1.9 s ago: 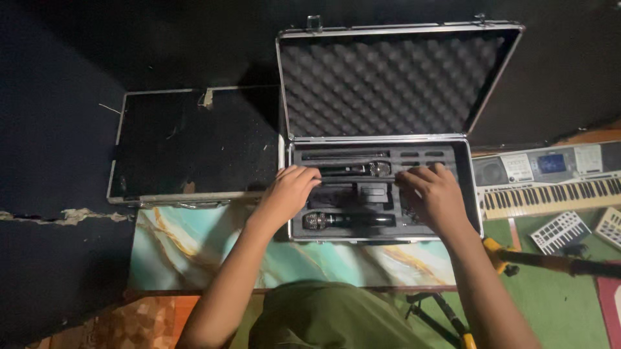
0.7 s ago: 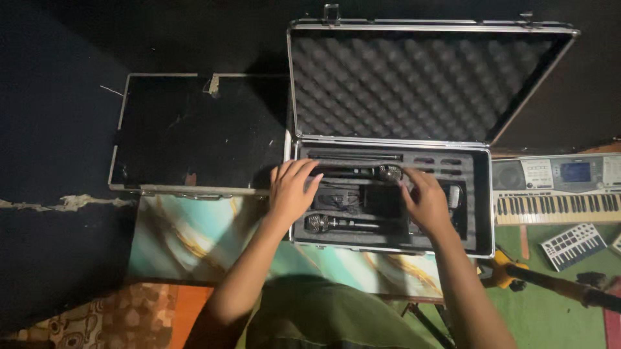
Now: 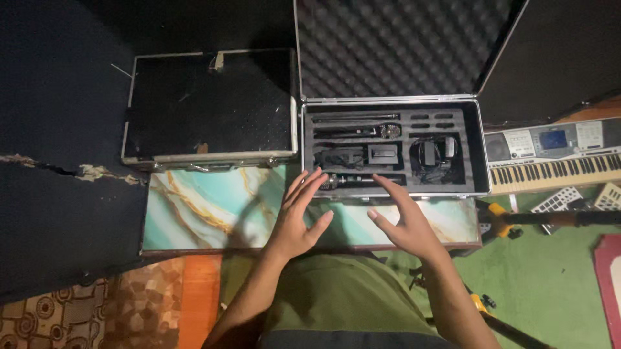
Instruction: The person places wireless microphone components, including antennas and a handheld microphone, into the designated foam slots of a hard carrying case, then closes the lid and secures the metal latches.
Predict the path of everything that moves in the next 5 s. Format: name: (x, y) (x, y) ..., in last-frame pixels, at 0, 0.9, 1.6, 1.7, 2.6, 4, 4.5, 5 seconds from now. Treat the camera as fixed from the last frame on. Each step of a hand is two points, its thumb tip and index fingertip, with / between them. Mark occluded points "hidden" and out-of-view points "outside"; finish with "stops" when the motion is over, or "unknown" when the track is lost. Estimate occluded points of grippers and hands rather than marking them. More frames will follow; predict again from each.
black ASHLEY carrying case with silver trim: (393, 121) (393, 121) (393, 121) (393, 121) (385, 129) (409, 138) (389, 144) (392, 148)
left hand: (331, 213)/(324, 177) (372, 214)/(360, 167) (410, 131)/(397, 94) (400, 113)/(388, 80) (365, 43)/(354, 32) (399, 156)/(391, 128) (376, 194)/(379, 161) (360, 176)/(356, 152)
right hand: (371, 214)/(377, 177) (421, 213)/(433, 166) (454, 133)/(466, 97) (454, 115)/(464, 85) (418, 39)/(424, 23) (442, 157)/(453, 128) (413, 193)/(419, 157) (430, 176)/(434, 151)

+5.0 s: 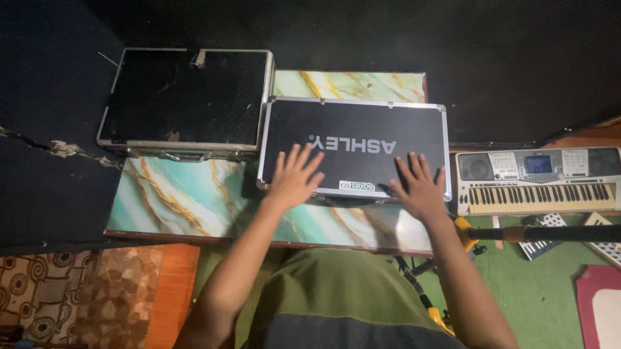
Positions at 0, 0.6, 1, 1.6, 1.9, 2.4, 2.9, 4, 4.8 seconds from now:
black ASHLEY carrying case with silver trim: (355, 151) (350, 152) (350, 154) (351, 151) (363, 162) (369, 151) (370, 138) (364, 135) (370, 132)
left hand: (322, 176)/(321, 153) (256, 176)/(255, 170) (254, 185)/(253, 179) (258, 184)/(244, 175) (260, 171)/(244, 157) (264, 128)/(245, 119) (269, 112)/(254, 108) (440, 115)/(444, 96) (439, 114)/(442, 95)
right hand: (392, 182)/(399, 158) (445, 189)/(438, 186) (446, 187)/(427, 188) (455, 188)/(439, 184) (473, 174)/(467, 176) (474, 134)/(476, 149) (472, 115)/(485, 102) (473, 114)/(477, 105) (473, 113)/(472, 96)

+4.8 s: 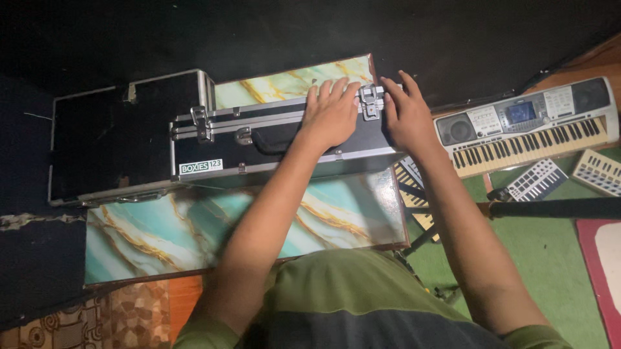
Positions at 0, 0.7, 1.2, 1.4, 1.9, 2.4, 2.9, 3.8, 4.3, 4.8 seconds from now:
black ASHLEY carrying case with silver trim: (289, 138) (287, 135) (288, 134) (287, 132) (287, 132) (286, 132) (284, 132) (282, 133) (283, 132) (285, 116)
left hand: (357, 104)/(357, 83) (357, 105)/(357, 82) (349, 106)/(357, 92) (353, 107)/(357, 92) (364, 122)/(358, 87) (372, 127)/(362, 77) (360, 104)/(357, 79) (358, 111)/(357, 81) (294, 92)/(296, 69) (176, 101)/(178, 92)
right hand: (388, 97)/(383, 79) (386, 104)/(379, 82) (390, 103)/(380, 89) (388, 103)/(380, 92) (381, 98)/(383, 70) (374, 92)/(373, 88) (378, 101)/(384, 76) (372, 108)/(384, 79) (319, 108)/(325, 85) (283, 93)/(299, 80)

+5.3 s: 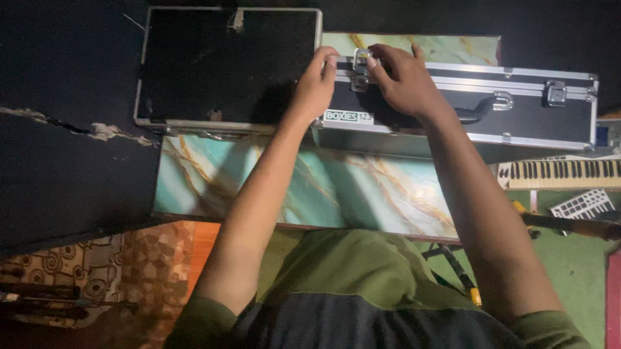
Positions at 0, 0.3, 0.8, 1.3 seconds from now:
left hand: (334, 61)/(336, 56) (340, 65)/(355, 45) (337, 66)/(353, 58) (354, 69)/(353, 42)
right hand: (371, 62)/(374, 49) (375, 47)/(371, 47) (374, 55)/(370, 56) (363, 81)/(373, 52)

